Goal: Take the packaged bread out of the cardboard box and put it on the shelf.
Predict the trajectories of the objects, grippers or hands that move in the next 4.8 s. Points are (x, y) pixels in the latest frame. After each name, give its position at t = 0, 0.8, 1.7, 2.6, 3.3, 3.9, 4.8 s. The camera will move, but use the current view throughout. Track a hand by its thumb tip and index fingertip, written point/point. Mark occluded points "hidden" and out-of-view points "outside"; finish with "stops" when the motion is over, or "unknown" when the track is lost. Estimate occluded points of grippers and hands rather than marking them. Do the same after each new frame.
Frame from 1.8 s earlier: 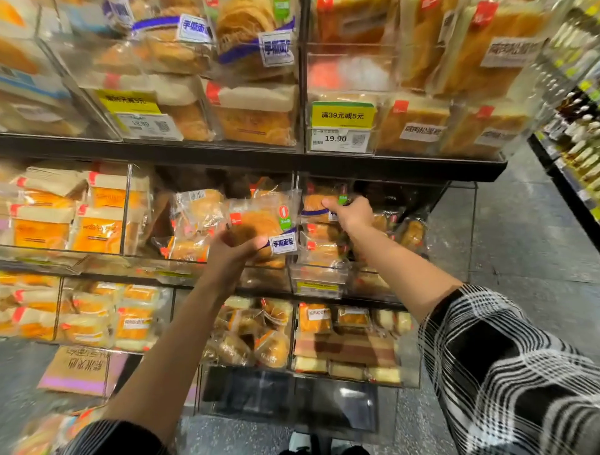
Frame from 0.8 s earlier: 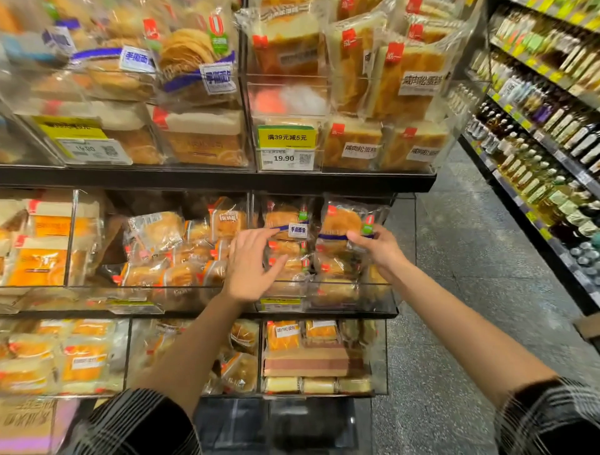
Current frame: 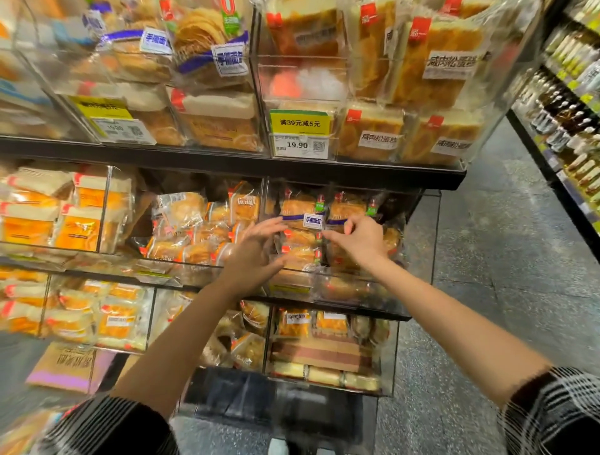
left hand: (288, 257)/(286, 225) outside outside outside outside outside outside
right hand: (326, 231)/(347, 237) outside outside outside outside outside outside

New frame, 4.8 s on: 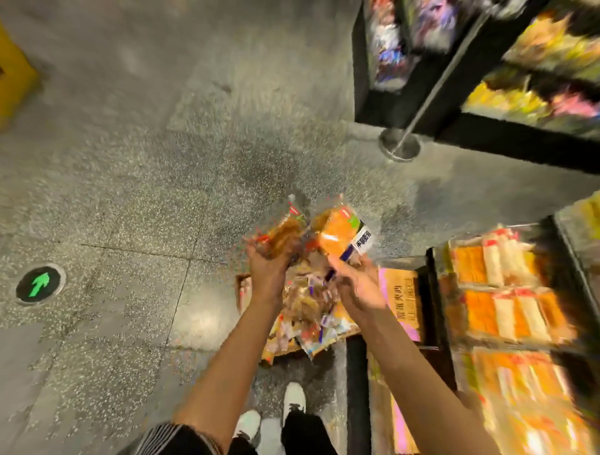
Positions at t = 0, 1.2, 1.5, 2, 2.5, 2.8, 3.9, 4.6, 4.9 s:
round bread pack with blue stripe: (279, 235) outside outside outside outside outside outside outside outside
round bread pack with blue stripe: (341, 233) hidden hidden outside outside outside hidden outside outside

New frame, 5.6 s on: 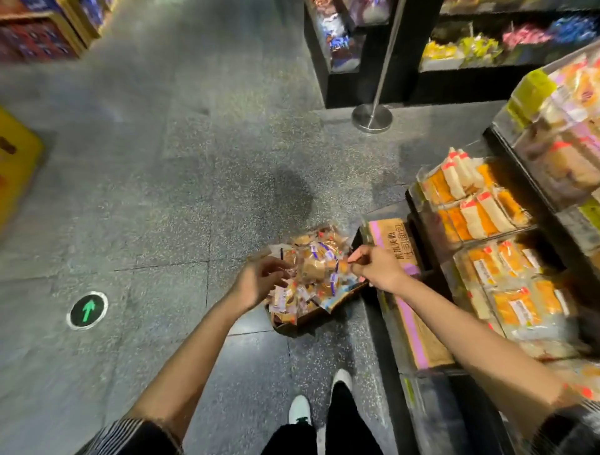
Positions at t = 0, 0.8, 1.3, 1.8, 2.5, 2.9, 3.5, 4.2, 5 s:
round bread pack with blue stripe: (316, 269) (316, 269) (312, 270) (303, 279) (269, 280) (256, 284) (263, 270) (382, 175) outside
round bread pack with blue stripe: hidden (285, 254) (285, 254) (285, 254) (285, 254) (285, 256) (293, 255) (436, 184) hidden
left hand: (277, 277)/(285, 271) (273, 255)/(278, 247) (279, 279)/(284, 272) (288, 273)/(280, 270) (270, 273)/(269, 279) (257, 276)/(255, 283) (268, 264)/(257, 270) (384, 182)/(380, 176) outside
right hand: (351, 269)/(349, 265) (318, 263)/(327, 262) (319, 260)/(323, 270) (319, 275)/(316, 276) (287, 264)/(283, 261) (284, 260)/(293, 264) (292, 259)/(303, 253) (434, 208)/(447, 193) unknown

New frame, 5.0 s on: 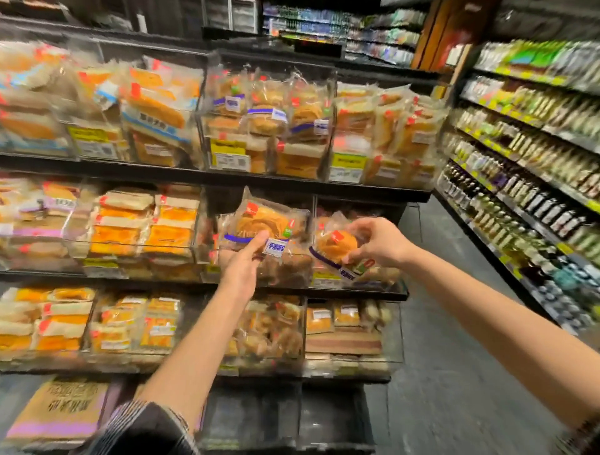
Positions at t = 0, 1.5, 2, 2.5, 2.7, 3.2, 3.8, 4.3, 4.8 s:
round bread pack with blue stripe: hidden (384, 227) (384, 227) (384, 227) (384, 227) (383, 235) (374, 223) (372, 226) (369, 229)
round bread pack with blue stripe: (262, 228) (304, 210) (304, 206) (331, 210) (358, 210) (349, 206) (351, 208) (381, 220) (369, 250)
round bread pack with blue stripe: (337, 249) (336, 234) (339, 231) (362, 224) stops
left hand: (269, 237)/(252, 233) (306, 230)/(312, 222) (300, 228)/(306, 217) (319, 216)/(317, 214) (350, 212)/(342, 214) (336, 216)/(336, 217) (338, 221)/(338, 222) (369, 230)/(363, 231) (366, 226)/(364, 216)
right hand: (341, 265)/(341, 237) (331, 245)/(329, 228) (331, 242)/(339, 228) (373, 217)/(370, 215) (380, 242)/(384, 229) (378, 244)/(393, 235) (371, 235)/(387, 224) (378, 231)/(379, 225) (369, 252)/(376, 256)

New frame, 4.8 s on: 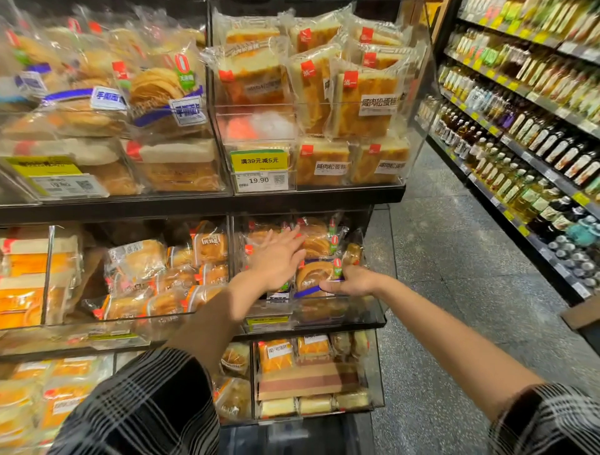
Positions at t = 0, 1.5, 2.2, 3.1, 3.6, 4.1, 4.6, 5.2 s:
left hand: (306, 247)/(307, 228) (147, 329)/(160, 306) outside outside outside outside outside outside
right hand: (316, 283)/(333, 277) (190, 283)/(199, 281) outside outside outside outside outside outside

